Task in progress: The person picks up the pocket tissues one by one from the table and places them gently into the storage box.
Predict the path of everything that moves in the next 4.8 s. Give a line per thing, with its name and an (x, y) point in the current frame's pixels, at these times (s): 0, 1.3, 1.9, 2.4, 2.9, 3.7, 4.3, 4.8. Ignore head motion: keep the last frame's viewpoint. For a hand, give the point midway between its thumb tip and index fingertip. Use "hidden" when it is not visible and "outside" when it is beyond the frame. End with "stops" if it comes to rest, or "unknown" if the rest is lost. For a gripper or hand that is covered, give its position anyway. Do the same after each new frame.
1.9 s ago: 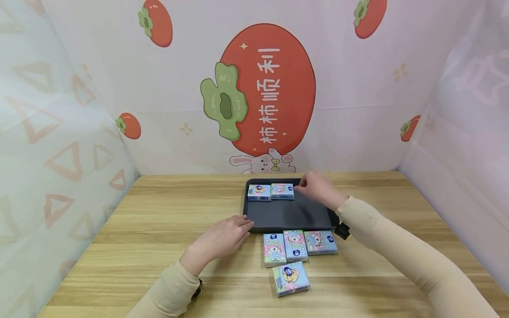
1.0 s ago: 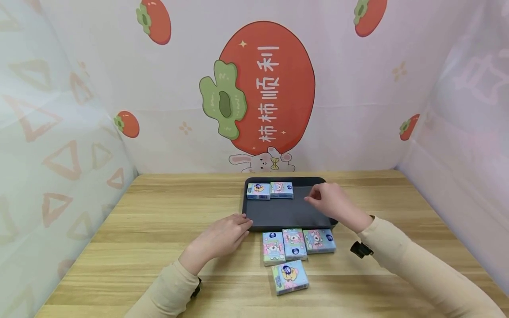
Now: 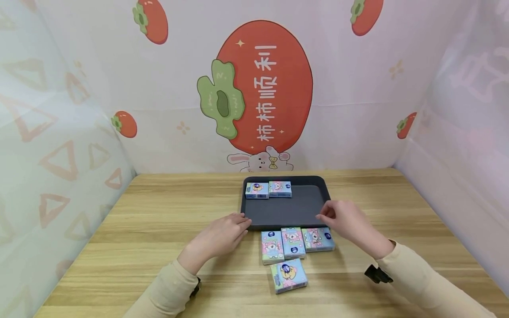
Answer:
right hand: (317, 219) (324, 240) (323, 241) (323, 240) (324, 240) (326, 240) (328, 239) (329, 235)

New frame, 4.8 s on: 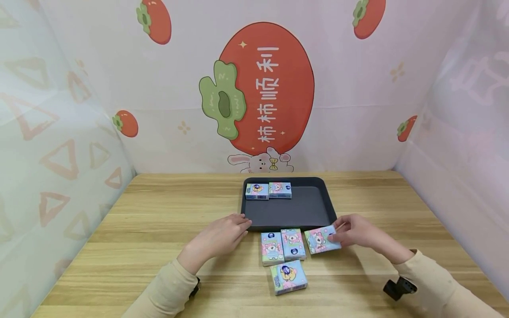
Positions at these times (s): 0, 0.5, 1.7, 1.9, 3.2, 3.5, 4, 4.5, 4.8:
blue tissue pack with pink bear: (322, 239) (321, 231) (312, 215) (311, 209) (307, 196) (307, 191) (306, 189) stops
right hand: (328, 237) (327, 228) (317, 211) (316, 207) (312, 192) (312, 189) (310, 187) stops

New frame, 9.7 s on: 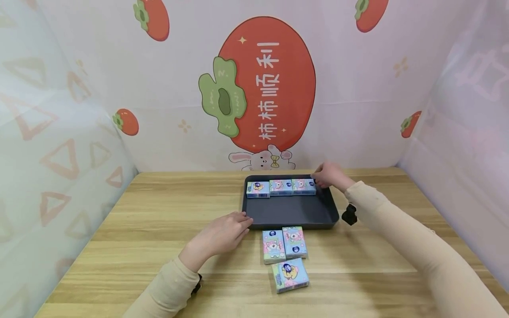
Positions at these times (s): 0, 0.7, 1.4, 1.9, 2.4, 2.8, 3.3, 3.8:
right hand: (310, 177) (307, 191) (303, 209) (299, 226) (294, 240) (292, 258) (292, 271) (293, 278)

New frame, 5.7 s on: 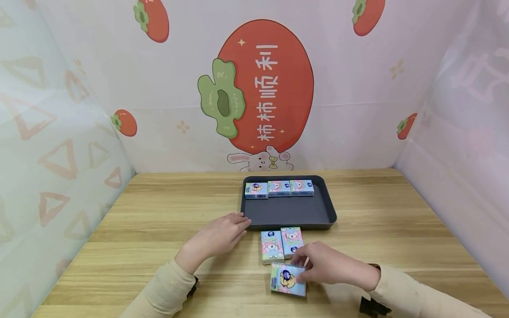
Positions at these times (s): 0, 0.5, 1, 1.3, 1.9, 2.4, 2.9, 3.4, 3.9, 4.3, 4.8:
blue tissue pack with yellow cartoon: (289, 279) (292, 268) (293, 257) (293, 252) (292, 240) (292, 229) (290, 218) (285, 211) (279, 208) (276, 205) (272, 202)
right hand: (291, 277) (294, 263) (294, 251) (295, 245) (295, 235) (295, 224) (292, 213) (287, 206) (280, 203) (278, 200) (274, 196)

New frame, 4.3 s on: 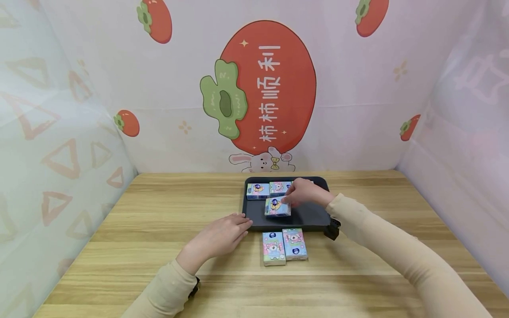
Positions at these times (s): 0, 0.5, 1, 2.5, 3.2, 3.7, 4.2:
blue tissue pack with yellow cartoon: (278, 206) (273, 203) (271, 203) (259, 202) stops
right hand: (280, 201) (276, 197) (274, 197) (263, 196) stops

